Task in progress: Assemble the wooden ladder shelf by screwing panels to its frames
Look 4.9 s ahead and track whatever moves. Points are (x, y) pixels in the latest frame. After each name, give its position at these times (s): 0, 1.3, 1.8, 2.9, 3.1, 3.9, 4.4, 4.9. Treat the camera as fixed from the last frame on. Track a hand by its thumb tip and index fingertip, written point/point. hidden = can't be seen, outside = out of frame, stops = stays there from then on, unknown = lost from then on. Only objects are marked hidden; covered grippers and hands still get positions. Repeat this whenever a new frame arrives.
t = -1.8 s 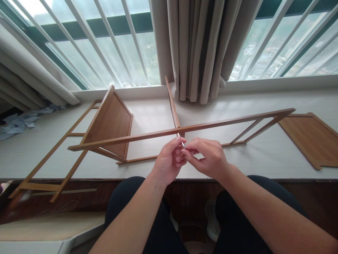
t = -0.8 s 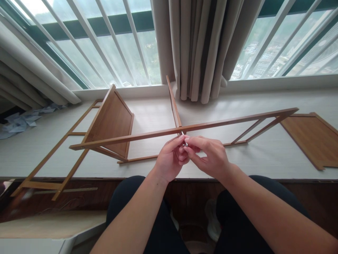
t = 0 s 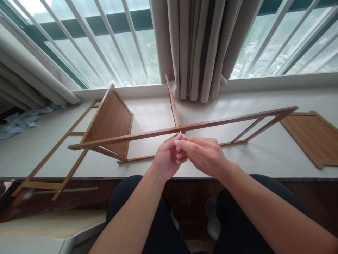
right hand: (185, 149)/(172, 146) (182, 146)/(187, 151) (182, 146)/(187, 152) (189, 143)/(187, 151) (190, 145)/(188, 145) (190, 147)/(189, 149) (189, 145)/(189, 148) (184, 151)/(187, 144)

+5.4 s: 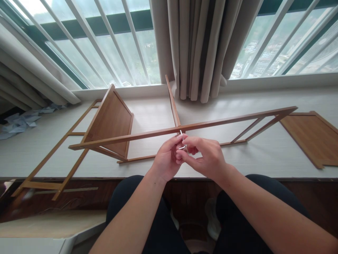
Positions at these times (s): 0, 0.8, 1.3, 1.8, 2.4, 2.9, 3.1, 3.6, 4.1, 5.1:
right hand: (180, 151)/(183, 147) (179, 148)/(184, 147) (181, 146)/(186, 146) (184, 144)/(185, 148) (188, 144)/(184, 148) (187, 145)/(182, 149) (186, 146)/(182, 148) (184, 149)/(186, 148) (178, 151)/(183, 147) (181, 145)/(186, 148)

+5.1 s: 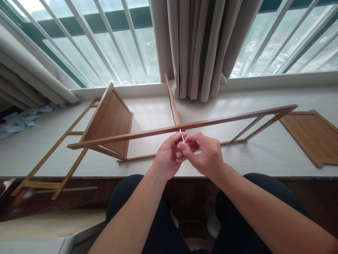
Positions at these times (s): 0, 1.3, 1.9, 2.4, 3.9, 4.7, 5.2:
right hand: (181, 144)/(185, 147) (186, 142)/(184, 147) (187, 140)/(185, 149) (186, 141)/(182, 150) (177, 158)/(186, 159) (180, 149)/(186, 150) (181, 148)/(187, 147)

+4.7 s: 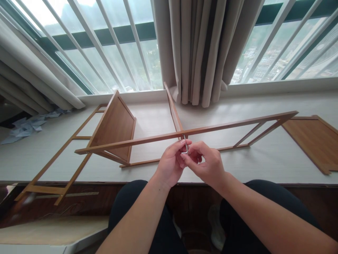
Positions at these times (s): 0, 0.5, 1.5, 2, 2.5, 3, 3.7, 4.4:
left hand: (187, 140)/(189, 144) (187, 140)/(189, 143) (185, 139)/(190, 145) (187, 141)/(189, 152) (187, 141)/(188, 150) (186, 139)/(189, 144) (186, 139)/(188, 147) (186, 139)/(188, 147)
right hand: (184, 155)/(190, 156) (184, 154)/(190, 153) (185, 151)/(186, 150) (185, 151)/(185, 154) (184, 151)/(185, 153) (184, 150)/(186, 156) stops

